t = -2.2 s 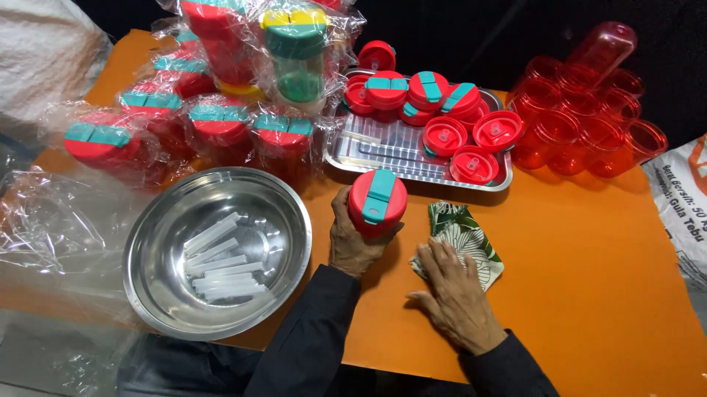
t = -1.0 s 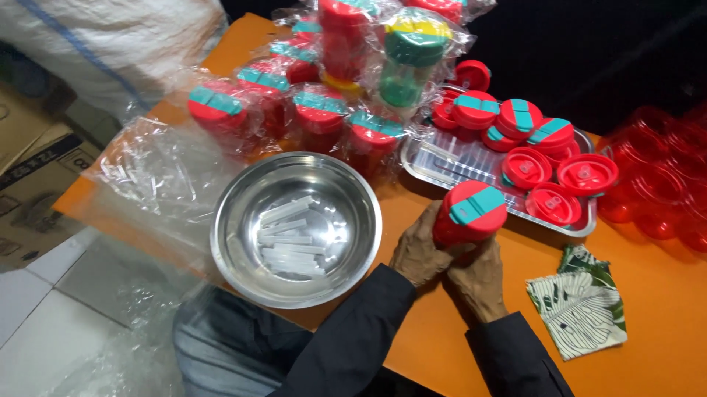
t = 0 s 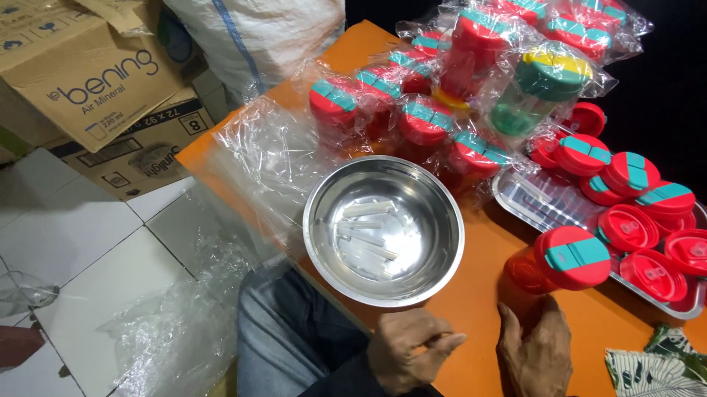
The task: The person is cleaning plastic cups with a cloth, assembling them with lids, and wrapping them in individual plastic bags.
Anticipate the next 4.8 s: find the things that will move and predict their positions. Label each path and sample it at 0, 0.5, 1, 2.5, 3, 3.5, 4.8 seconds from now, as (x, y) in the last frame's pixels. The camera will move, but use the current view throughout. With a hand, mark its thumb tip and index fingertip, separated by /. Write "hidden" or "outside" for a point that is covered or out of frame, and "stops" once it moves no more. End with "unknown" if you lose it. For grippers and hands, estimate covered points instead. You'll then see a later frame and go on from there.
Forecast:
clear plastic bag: hidden (268, 154) (280, 150) (351, 191) (413, 225) (422, 287) (463, 321)
left hand: (464, 333)/(449, 338) (262, 167)/(224, 157) (247, 133)/(231, 122) (341, 132)/(345, 118) (338, 167)/(334, 160) (322, 149)/(320, 162) (474, 244)/(459, 259)
right hand: (504, 308)/(544, 295) (471, 311)/(483, 308) (400, 307)/(418, 263) (403, 202)/(401, 197) (441, 226)/(434, 225) (473, 262)/(477, 241) (497, 336)/(510, 357)

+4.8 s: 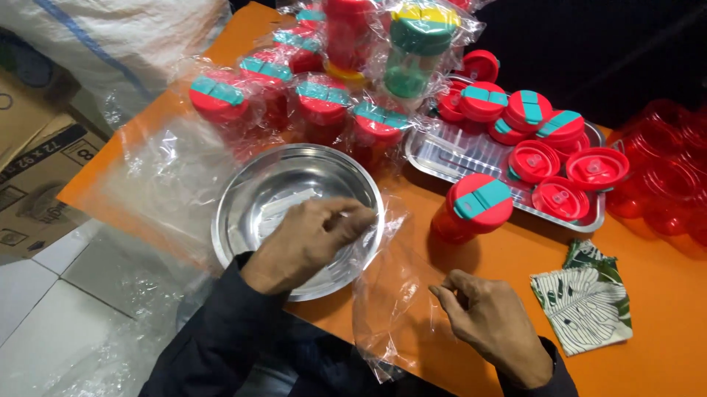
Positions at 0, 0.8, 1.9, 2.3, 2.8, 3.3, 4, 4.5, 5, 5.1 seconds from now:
clear plastic bag: (395, 287) (406, 280) (438, 283) (440, 294) (424, 263) (420, 267) (447, 291) (421, 305) (416, 307) (411, 308)
left hand: (369, 214)/(377, 229) (364, 245)/(372, 233) (378, 271)/(375, 261) (370, 283)/(378, 268) (374, 274)/(369, 263) (358, 275)/(348, 260) (390, 319)/(384, 287) (388, 315)/(385, 296) (400, 307)/(361, 234) (415, 312)/(396, 251)
right hand: (434, 290)/(449, 306) (486, 276)/(478, 274) (493, 300)/(470, 305) (482, 299)/(472, 289) (466, 334)/(471, 280) (455, 322)/(461, 280) (463, 319)/(455, 321) (458, 340)/(458, 307) (456, 326)/(449, 318) (452, 325)/(449, 318)

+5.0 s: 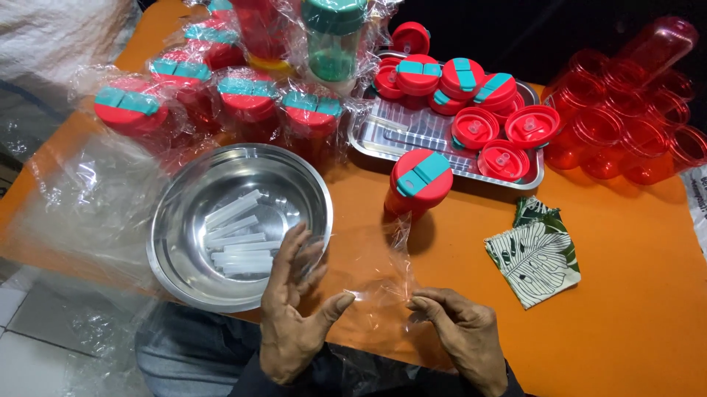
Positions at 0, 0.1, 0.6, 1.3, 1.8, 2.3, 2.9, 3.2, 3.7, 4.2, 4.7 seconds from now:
clear plastic bag: (373, 292) (374, 293) (378, 295) (382, 301) (381, 307) (379, 308) (381, 317) (371, 317) (365, 309) (391, 298) (421, 304)
left hand: (350, 298)/(305, 230) (362, 302)/(337, 243) (379, 265)/(377, 267) (393, 306)/(370, 285) (396, 269)/(376, 280) (392, 281)/(372, 285) (402, 300)/(386, 294) (373, 286)/(406, 261) (382, 233)/(393, 205) (353, 260)/(347, 260) (429, 255)/(405, 264)
right hand: (418, 302)/(411, 295) (415, 302)/(412, 295) (413, 311)/(413, 296) (412, 307)/(414, 295) (403, 312)/(405, 300) (400, 311)/(406, 300) (402, 310)/(399, 299) (402, 320)/(397, 311) (415, 301)/(408, 298) (436, 284)/(428, 291) (392, 297)/(387, 294)

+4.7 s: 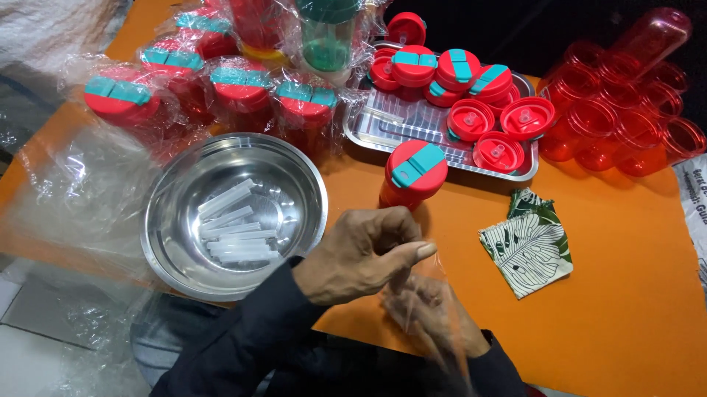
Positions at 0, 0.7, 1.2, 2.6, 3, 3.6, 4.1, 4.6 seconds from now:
red cup with red and teal lid: (413, 175) (413, 175) (413, 175) (413, 175) (413, 175) (413, 175) (413, 175) (427, 181)
clear plastic bag: (423, 298) (410, 283) (407, 289) (388, 285) (380, 278) (360, 296) stops
left hand: (432, 248)/(408, 258) (425, 210)/(411, 229) (388, 224)/(383, 209) (390, 219)/(390, 204) (400, 183)/(383, 155) (373, 243)/(375, 243) (374, 261)/(372, 264) (383, 254)/(378, 252)
right hand: (393, 292)/(388, 288) (451, 310)/(435, 277) (444, 303)/(427, 283) (462, 326)/(453, 234) (417, 337)/(398, 308) (431, 315)/(422, 284) (430, 202)/(394, 142) (426, 208)/(421, 143)

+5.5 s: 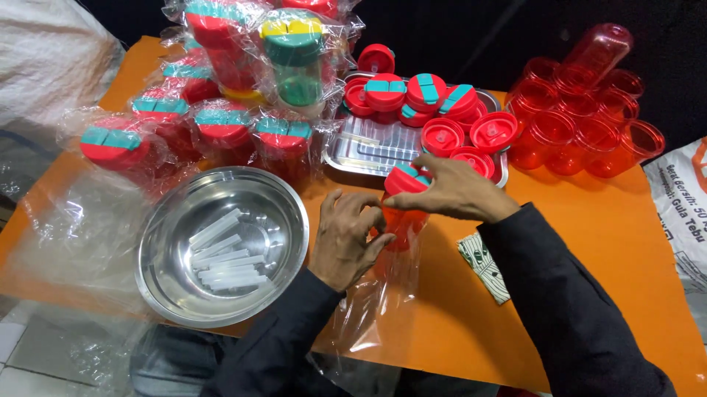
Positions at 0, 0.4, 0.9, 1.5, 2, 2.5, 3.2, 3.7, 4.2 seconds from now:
red cup with red and teal lid: (404, 206) (388, 221) (382, 227) (369, 236) (371, 237) (377, 222) (378, 243) (374, 246) (366, 250)
clear plastic bag: (373, 303) (382, 305) (382, 306) (377, 293) (381, 281) (381, 245) (382, 242) (378, 244) (381, 233)
left hand: (392, 236)/(378, 230) (389, 255)/(344, 216) (388, 265)/(365, 231) (402, 263)/(341, 192) (402, 265)/(334, 198) (398, 263)/(347, 197) (403, 270)/(353, 201) (392, 273)/(366, 208) (361, 204)/(370, 202)
right hand: (384, 202)/(413, 168) (379, 224)/(407, 187) (378, 237)/(395, 191) (358, 261)/(383, 203) (368, 265)/(373, 198) (367, 244)/(387, 174) (401, 211)/(381, 202) (409, 198)/(381, 208) (419, 183)/(401, 207)

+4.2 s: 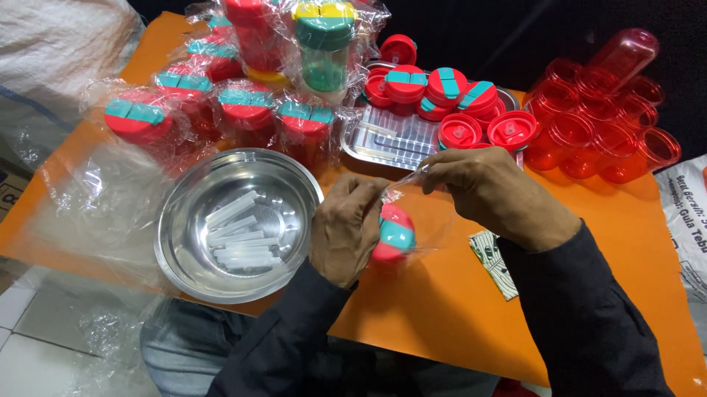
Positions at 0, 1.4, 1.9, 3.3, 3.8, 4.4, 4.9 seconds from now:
clear plastic bag: (400, 223) (405, 226) (405, 225) (410, 223) (411, 223) (412, 220) (414, 217)
left hand: (381, 192)/(390, 191) (374, 281)/(360, 217) (381, 268)/(367, 229) (370, 223)/(383, 205) (377, 209)/(360, 201) (370, 203)/(361, 207) (379, 262)/(343, 154)
right hand: (442, 176)/(422, 198) (413, 272)/(415, 234) (417, 265)/(403, 225) (473, 235)/(468, 221) (489, 215)/(479, 218) (507, 221)/(491, 196) (517, 255)/(553, 125)

